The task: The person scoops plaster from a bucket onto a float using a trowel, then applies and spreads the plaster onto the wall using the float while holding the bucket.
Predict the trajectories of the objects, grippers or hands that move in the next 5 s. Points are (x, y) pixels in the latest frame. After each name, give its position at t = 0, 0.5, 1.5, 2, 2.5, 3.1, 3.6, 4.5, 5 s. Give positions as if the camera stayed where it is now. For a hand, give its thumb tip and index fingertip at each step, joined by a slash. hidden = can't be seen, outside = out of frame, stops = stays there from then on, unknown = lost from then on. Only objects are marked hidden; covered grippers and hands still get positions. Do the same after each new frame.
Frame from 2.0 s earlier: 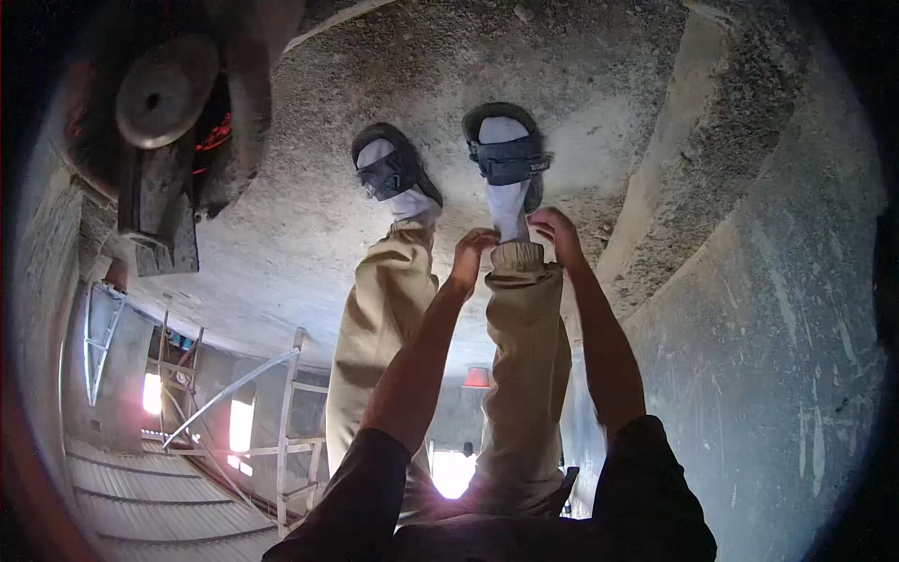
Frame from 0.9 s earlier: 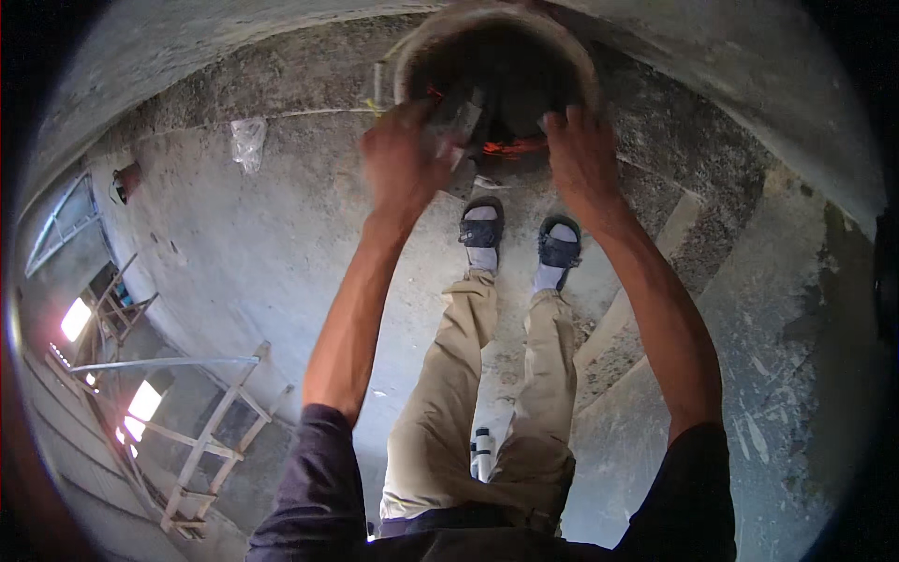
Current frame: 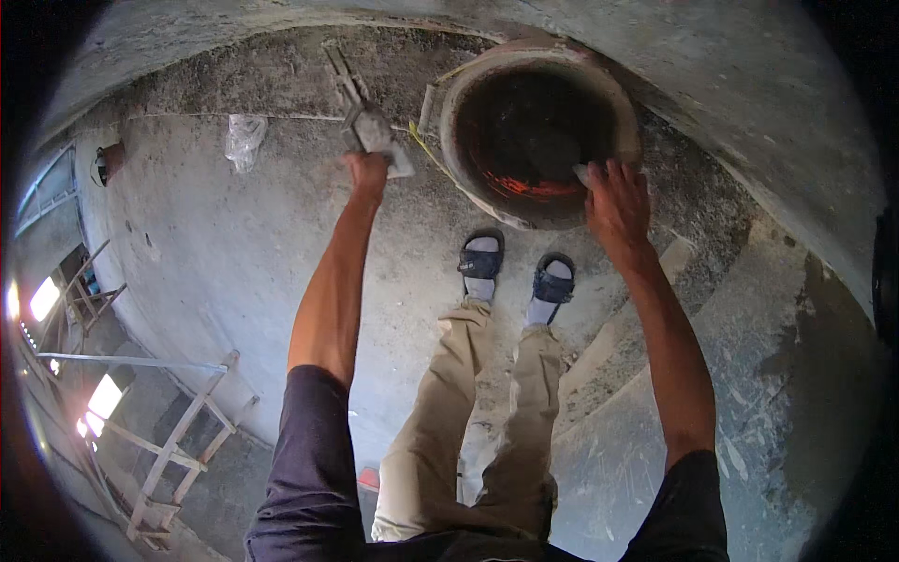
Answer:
orange plaster bucket: (538, 133) (538, 133) (666, 342) hidden hidden hidden hidden hidden hidden
pointed trowel with wooden handle: (573, 166) (577, 166) (683, 357) hidden hidden hidden hidden hidden hidden
rectangular plastering float: (367, 112) (388, 97) stops
left hand: (385, 149)/(376, 142) (443, 115)/(426, 94) (584, 393)/(574, 353) unknown
right hand: (597, 194)/(597, 165) (596, 196)/(601, 166) (694, 386)/(711, 340) unknown

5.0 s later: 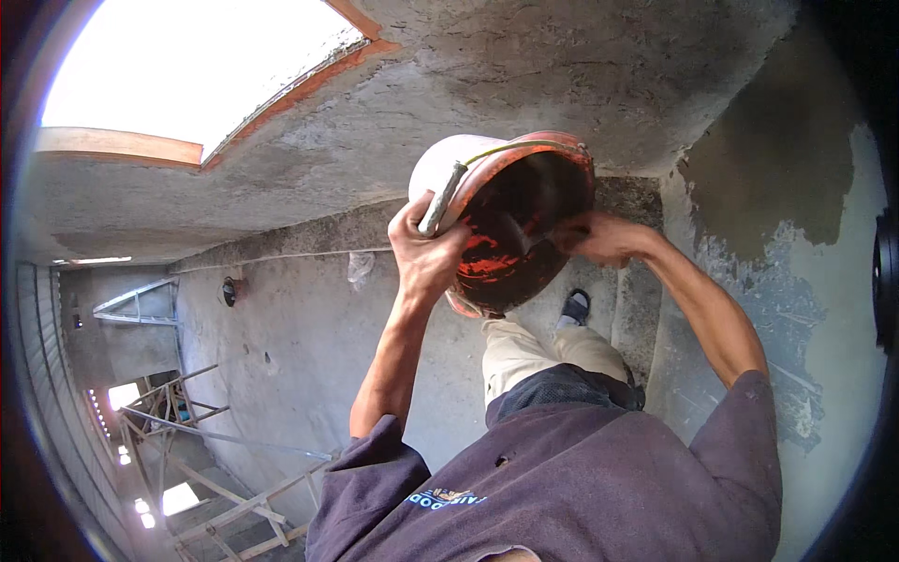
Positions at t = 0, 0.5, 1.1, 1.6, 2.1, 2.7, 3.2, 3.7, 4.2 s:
orange plaster bucket: (508, 222) (520, 214) (508, 213) (572, 246) (547, 230) (532, 237) (518, 238) (521, 237) (526, 223)
pointed trowel with wooden handle: (537, 239) (530, 243) (601, 223) (682, 204) (680, 241) (691, 175) (680, 190) (691, 174) (566, 239)
left hand: (458, 224)/(456, 209) (465, 234)/(461, 212) (465, 218)/(459, 205) (538, 251)/(536, 242) (521, 240)/(520, 232) (509, 249)/(510, 242) (497, 252)/(497, 247) (503, 250)/(503, 241) (499, 229)/(497, 224)
right hand: (564, 244)/(552, 232) (545, 245)/(528, 251) (626, 271)/(619, 253) (679, 226)/(674, 221) (682, 255)/(673, 255) (696, 173)/(697, 181) (683, 196)/(686, 202) (697, 178)/(697, 184) (592, 255)/(589, 235)

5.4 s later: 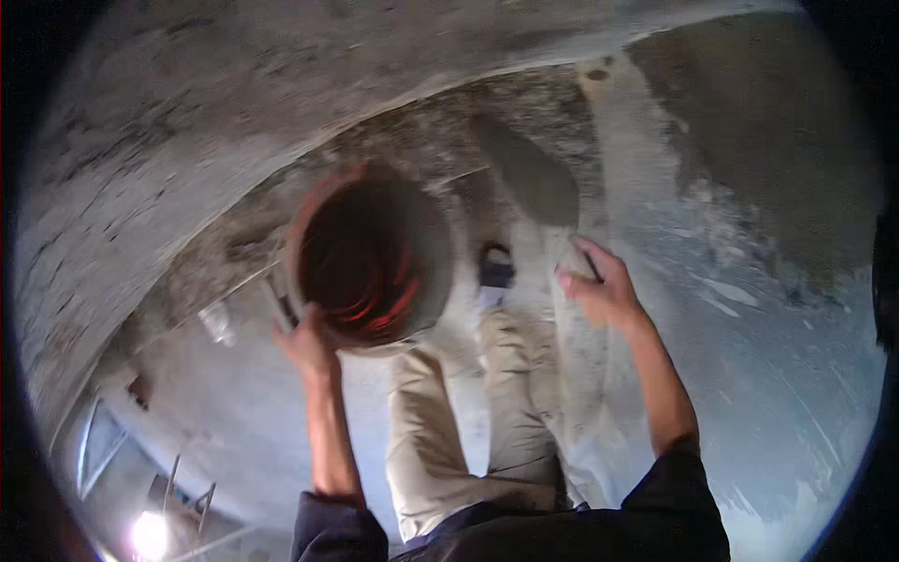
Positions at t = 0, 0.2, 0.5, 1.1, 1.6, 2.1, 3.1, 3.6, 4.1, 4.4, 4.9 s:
orange plaster bucket: (368, 256) (369, 273) (388, 271) (408, 245) (415, 264) (416, 254) (376, 248) (381, 287) (394, 256) (404, 257) (403, 274)
pointed trowel with wooden handle: (553, 205) (640, 146) (687, 123) (467, 254) (449, 287) (456, 250) (517, 231) (688, 151) (552, 273) (440, 255) (421, 311)
left hand: (316, 306)/(301, 292) (327, 311)/(310, 295) (339, 316)/(328, 299) (355, 288)/(344, 271) (360, 302)/(345, 274) (352, 295)/(343, 278) (335, 302)/(312, 290) (334, 329)/(316, 314) (348, 302)/(330, 290) (334, 301)/(323, 287) (321, 314)/(309, 295)
right hand: (564, 275)/(569, 243) (639, 184)/(635, 174) (705, 143)/(689, 139) (529, 274)/(514, 237) (488, 298)/(467, 275) (494, 265)/(481, 236) (538, 292)/(537, 261) (702, 184)/(686, 173) (575, 320)/(569, 299) (471, 281)/(465, 249) (463, 311)/(433, 293)

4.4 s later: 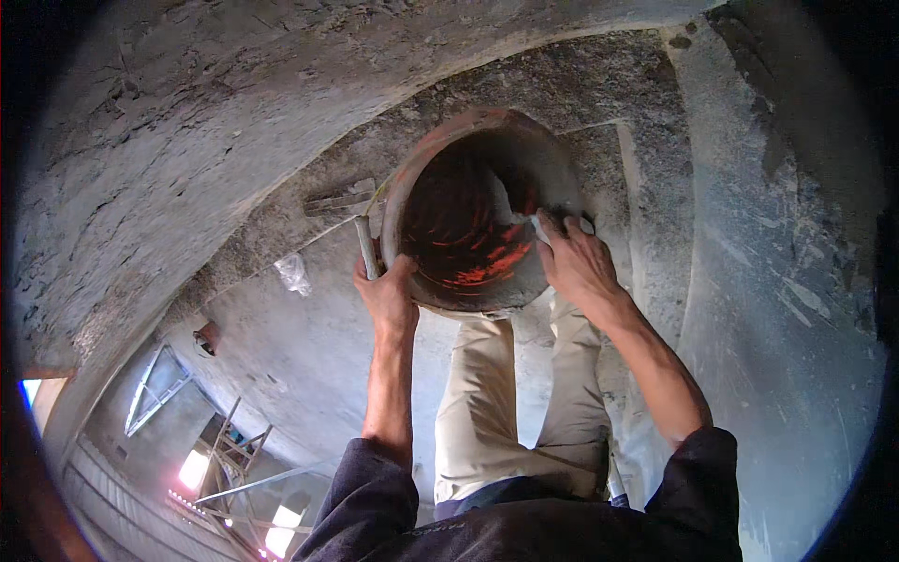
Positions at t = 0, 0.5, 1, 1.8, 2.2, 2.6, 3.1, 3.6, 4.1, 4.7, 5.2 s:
orange plaster bucket: (482, 214) (479, 232) (477, 229) (442, 218) (460, 239) (466, 224) (471, 227) (463, 240) (461, 238) (450, 231) (458, 237)
pointed trowel with wooden handle: (520, 215) (498, 270) (511, 264) (669, 157) (772, 143) (740, 241) (507, 226) (495, 246) (484, 271) (499, 207) (482, 264)
left hand: (405, 254)/(395, 240) (391, 266)/(381, 247) (407, 272)/(400, 251) (392, 259)/(370, 243) (403, 274)/(387, 259) (408, 265)/(384, 255) (403, 271)/(394, 257) (400, 273)/(392, 258) (393, 276)/(384, 258) (433, 251)/(426, 240) (426, 264)/(420, 252)
right hand: (549, 244)/(545, 211) (539, 276)/(509, 254) (540, 286)/(528, 259) (678, 217)/(673, 191) (785, 177)/(769, 163) (741, 273)/(725, 261) (524, 255)/(529, 228) (532, 260)/(518, 233) (522, 263)/(500, 245) (527, 218)/(513, 199) (503, 291)/(496, 269)

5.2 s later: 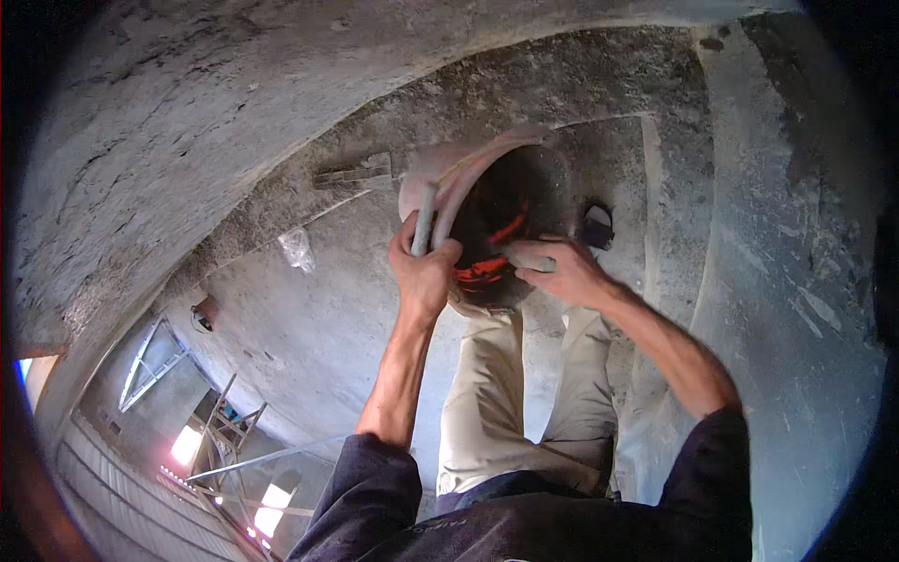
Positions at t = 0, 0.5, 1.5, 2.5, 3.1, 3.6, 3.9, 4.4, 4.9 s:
orange plaster bucket: (489, 215) (495, 175) (527, 144) (440, 131) (436, 140) (445, 201) (520, 214) (561, 188) (510, 196)
pointed trowel with wooden handle: (503, 247) (723, 191) (550, 154) (447, 105) (430, 110) (450, 166) (540, 183) (582, 153) (527, 143)
rectangular plastering float: (353, 174) (353, 174) (353, 174) (355, 172) (275, 246) (784, 151) (806, 99) (775, 110) (796, 111)
left hand: (452, 242)/(445, 229) (456, 218)/(434, 204) (476, 181)/(472, 174) (426, 187)/(430, 180) (406, 203)/(411, 194) (446, 237)/(469, 254) (548, 244)/(549, 267) (554, 274)/(548, 285) (545, 252)/(542, 268)
right hand: (528, 276)/(521, 253) (722, 224)/(718, 204) (587, 182)/(585, 157) (363, 181)/(364, 176) (292, 252)/(295, 238) (797, 207)/(807, 192) (799, 132)/(804, 127) (765, 116)/(769, 109) (791, 147)/(796, 130)

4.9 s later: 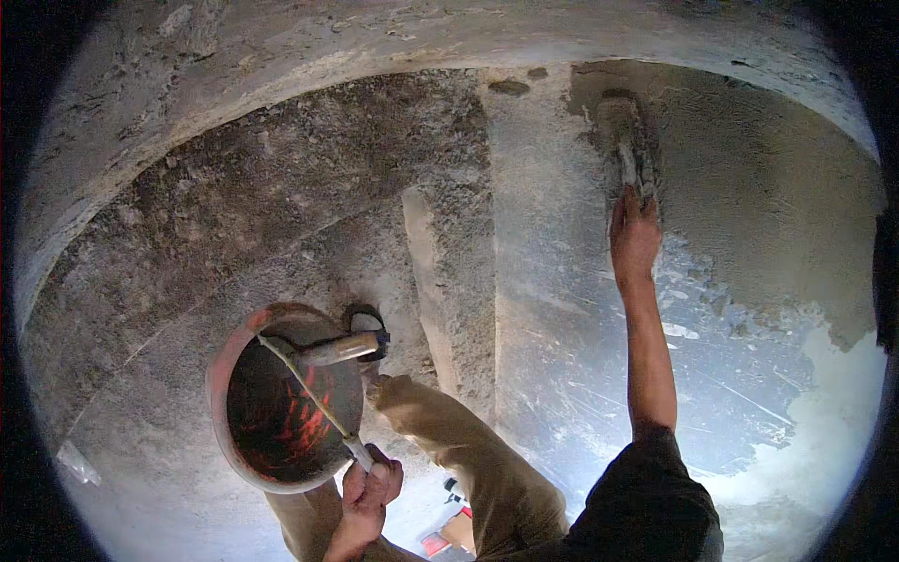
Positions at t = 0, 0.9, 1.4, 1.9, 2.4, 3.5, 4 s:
orange plaster bucket: (285, 398) (324, 386) (324, 372) (325, 388) (316, 387) (315, 386) (332, 376)
pointed trowel with wooden handle: (309, 355) (378, 351) (369, 349) (360, 365) (348, 366) (349, 355) (369, 355)
rectangular plastering float: (628, 162) (564, 167) (575, 184) (604, 131) (578, 133) (525, 181) (556, 132)
left hand: (381, 467)/(383, 479) (415, 477)/(412, 488) (416, 486)/(412, 495) (419, 491)/(418, 497) (424, 487)/(416, 497) (425, 489)/(427, 490) (430, 490)/(435, 489)
right hand: (626, 204)/(632, 185) (565, 188)/(564, 179) (569, 209)/(572, 208) (601, 152)/(604, 146) (571, 155)/(577, 149) (524, 186)/(528, 181) (548, 151)/(553, 147)

